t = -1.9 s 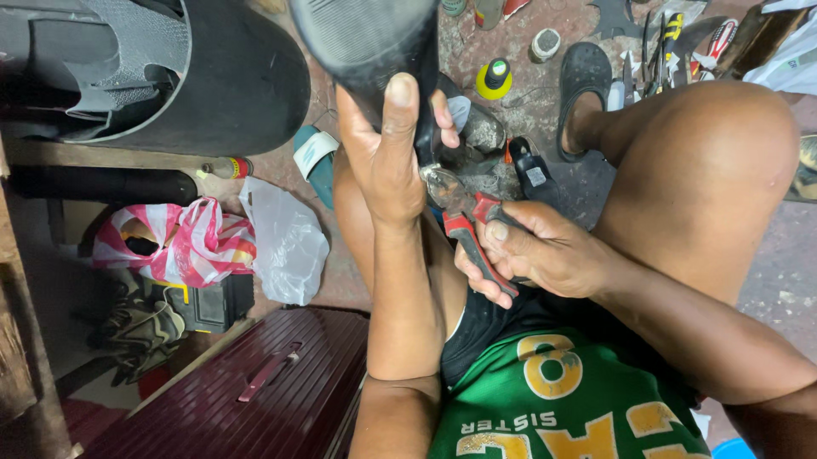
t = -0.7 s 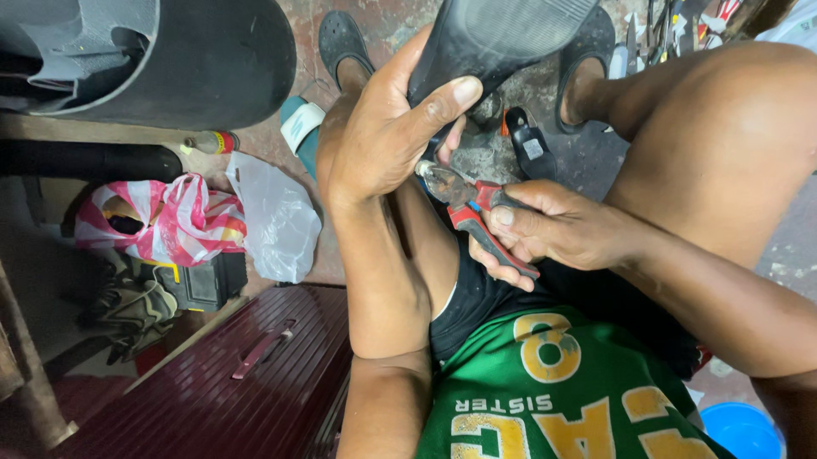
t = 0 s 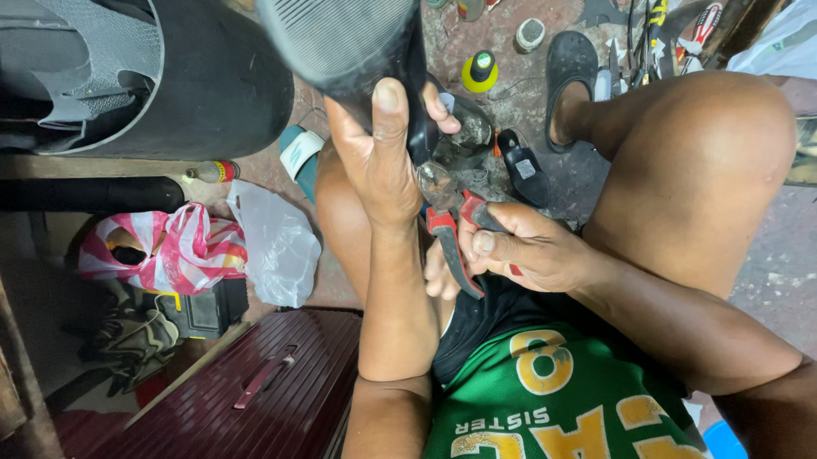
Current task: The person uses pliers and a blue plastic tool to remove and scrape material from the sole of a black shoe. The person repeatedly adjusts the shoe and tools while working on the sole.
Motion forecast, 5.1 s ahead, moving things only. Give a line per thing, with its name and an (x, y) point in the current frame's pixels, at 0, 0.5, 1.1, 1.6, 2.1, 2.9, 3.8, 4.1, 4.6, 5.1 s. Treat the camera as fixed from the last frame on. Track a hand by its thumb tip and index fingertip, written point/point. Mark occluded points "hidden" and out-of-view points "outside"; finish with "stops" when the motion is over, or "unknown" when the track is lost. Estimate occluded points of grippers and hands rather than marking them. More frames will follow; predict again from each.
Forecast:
black high-heeled shoe: (357, 51) (372, 60) (464, 88) (412, 64) (371, 63) (312, 79) (372, 78) (373, 90) (349, 93) (374, 85)
red and black pliers: (457, 217) (459, 223) (472, 234) (476, 237) (462, 227) (466, 229) (475, 230) stops
left hand: (388, 88)/(389, 67) (402, 97)/(398, 76) (464, 124)/(461, 79) (422, 98)/(419, 60) (396, 106)/(399, 78) (363, 130)/(330, 80) (415, 109)/(421, 93) (420, 106)/(424, 110) (397, 112)/(402, 98) (418, 102)/(421, 105)
right hand: (471, 237)/(466, 249) (477, 239)/(449, 257) (486, 249)/(477, 281) (501, 260)/(508, 285) (490, 248)/(485, 275) (485, 244)/(463, 262) (494, 247)/(473, 269) (485, 256)/(482, 280) (492, 246)/(478, 270) (489, 248)/(478, 278)

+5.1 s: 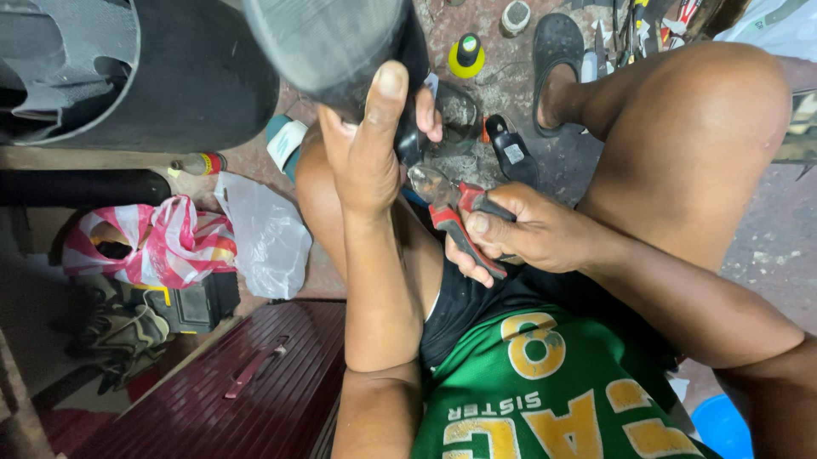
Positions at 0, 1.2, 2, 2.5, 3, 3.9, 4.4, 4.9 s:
black high-heeled shoe: (345, 54) (355, 68) (352, 65) (354, 67) (357, 60) (354, 75) (376, 56) (369, 65)
red and black pliers: (457, 208) (449, 215) (470, 198) (470, 196) (455, 205) (456, 214) (460, 205) (462, 205)
left hand: (390, 70)/(396, 76) (403, 77)/(413, 84) (403, 50)/(416, 66) (405, 59)/(416, 64) (392, 65)/(405, 58) (399, 74)/(414, 93) (417, 72)/(425, 79) (403, 54)/(416, 71)
right hand: (469, 224)/(459, 257) (464, 237)/(471, 258) (483, 209)/(468, 248) (489, 208)/(470, 245) (479, 227)/(484, 255) (467, 228)/(463, 260) (469, 221)/(463, 252) (472, 215)/(467, 253)

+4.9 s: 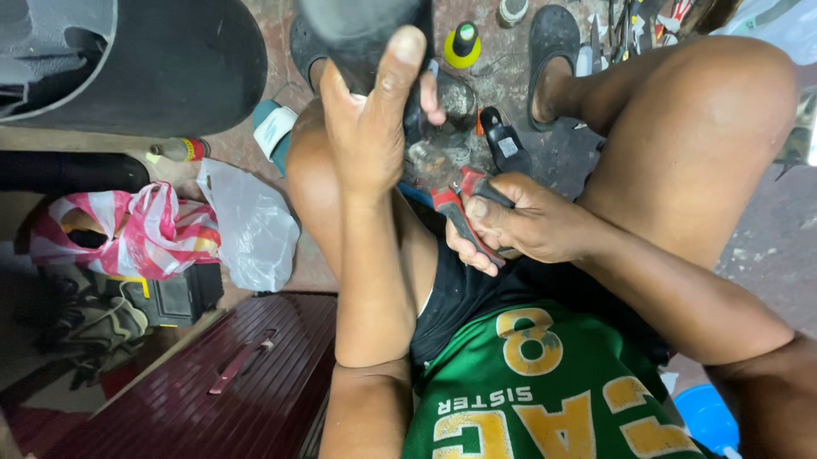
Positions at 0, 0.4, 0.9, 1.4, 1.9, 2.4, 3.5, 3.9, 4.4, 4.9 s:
black high-heeled shoe: (366, 36) (356, 31) (318, 6) (351, 43) (362, 111) (303, 215) (361, 169) (361, 137) (405, 128) (431, 130)
red and black pliers: (460, 193) (456, 191) (552, 80) (583, 90) (640, 144) (633, 188) (585, 343) (502, 283) (510, 265) (515, 265)
left hand: (404, 23)/(415, 45) (396, 34)/(410, 51) (339, 14)/(367, 14) (416, 88)/(419, 69) (438, 159)/(433, 128) (429, 252)/(431, 229) (435, 208)/(424, 172) (437, 157)/(430, 132) (485, 162)/(488, 152) (501, 161)/(500, 158)
right hand: (470, 202)/(463, 243) (467, 201)/(458, 232) (513, 146)/(516, 156) (499, 185)/(516, 121) (537, 240)/(613, 259) (536, 280)/(572, 266) (596, 391)/(578, 390) (523, 313)/(517, 327) (535, 285)/(530, 304) (531, 285)/(524, 306)

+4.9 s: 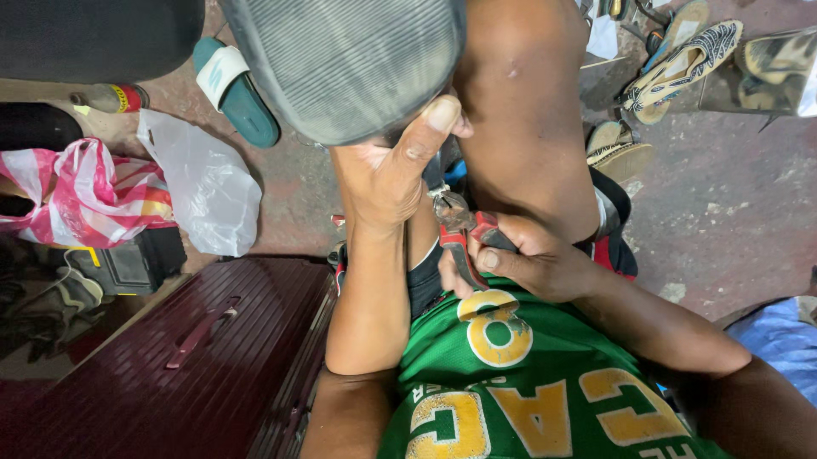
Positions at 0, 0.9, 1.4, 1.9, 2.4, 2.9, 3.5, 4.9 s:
black high-heeled shoe: (355, 70) (433, 81) (460, 88) (412, 78) (409, 107) (389, 134) (434, 133) (463, 138)
red and black pliers: (466, 233) (489, 234) (499, 238) (493, 230) (500, 260) (508, 275) (512, 273) (507, 267)
left hand: (443, 111)/(444, 108) (483, 119)/(473, 108) (494, 130)/(485, 127) (482, 108)/(431, 51) (500, 140)/(494, 140) (500, 167)/(500, 167) (510, 166)/(463, 115) (508, 156)/(502, 155)
right hand: (481, 257)/(476, 277) (499, 253)/(498, 273) (516, 252)/(500, 270) (511, 255)/(494, 275) (523, 290)/(507, 307) (531, 310)/(522, 318) (531, 296)/(519, 317) (521, 287)/(513, 308)

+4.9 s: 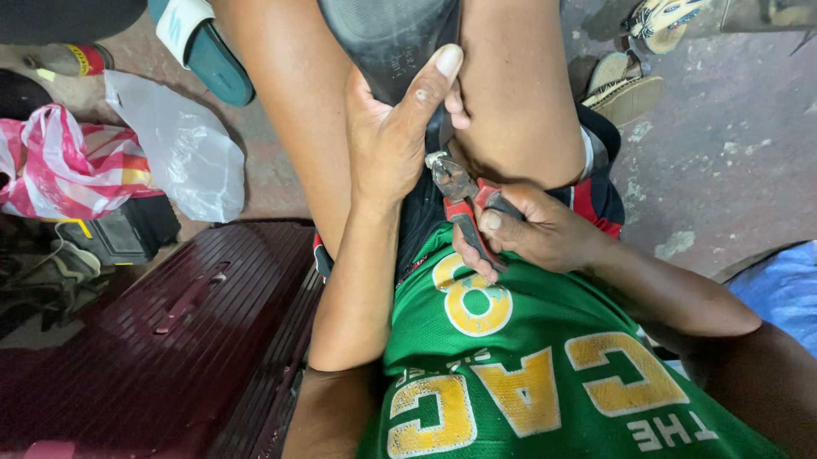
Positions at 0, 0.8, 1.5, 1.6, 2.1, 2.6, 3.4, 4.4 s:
black high-heeled shoe: (396, 41) (376, 38) (350, 27) (333, 29) (341, 22) (332, 21) (315, 14) (283, 33)
red and black pliers: (470, 200) (451, 189) (487, 177) (536, 143) (494, 94) (474, 108) (505, 27) (427, 202)
left hand: (450, 59)/(446, 61) (430, 54)/(433, 53) (388, 40)/(384, 24) (376, 46)/outside (384, 68)/(342, 16) (376, 78)/(321, 25) (344, 53)/(326, 11) (328, 72)/(288, 1)
right hand: (483, 220)/(478, 246) (460, 211)/(458, 242) (499, 220)/(504, 239) (503, 201)/(494, 195) (440, 125)/(473, 79) (439, 126)/(465, 97) (463, 122)/(477, 75) (455, 228)/(440, 246)

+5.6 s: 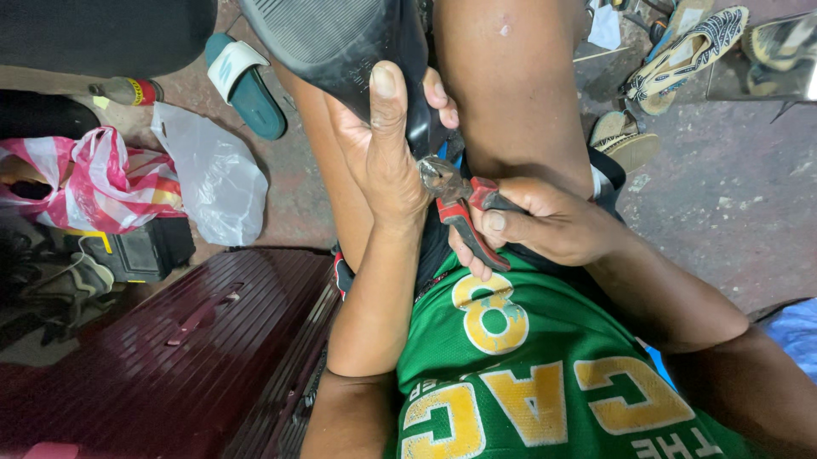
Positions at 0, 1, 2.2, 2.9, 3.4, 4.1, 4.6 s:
black high-heeled shoe: (351, 48) (379, 53) (352, 44) (382, 56) (421, 61) stops
red and black pliers: (465, 203) (470, 199) (472, 200) (479, 209) (492, 198) (485, 194) (488, 189)
left hand: (386, 77)/(337, 30) (429, 78)/(381, 21) (399, 77)/(378, 36) (428, 90)/(380, 29) (471, 79)/(446, 61) (466, 80)/(450, 70) (472, 75)/(458, 74)
right hand: (485, 219)/(474, 245) (489, 218)/(497, 236) (501, 220)/(489, 247) (503, 222)/(495, 246) (513, 203)/(487, 227) (504, 213)/(504, 236) (502, 196)/(484, 228)

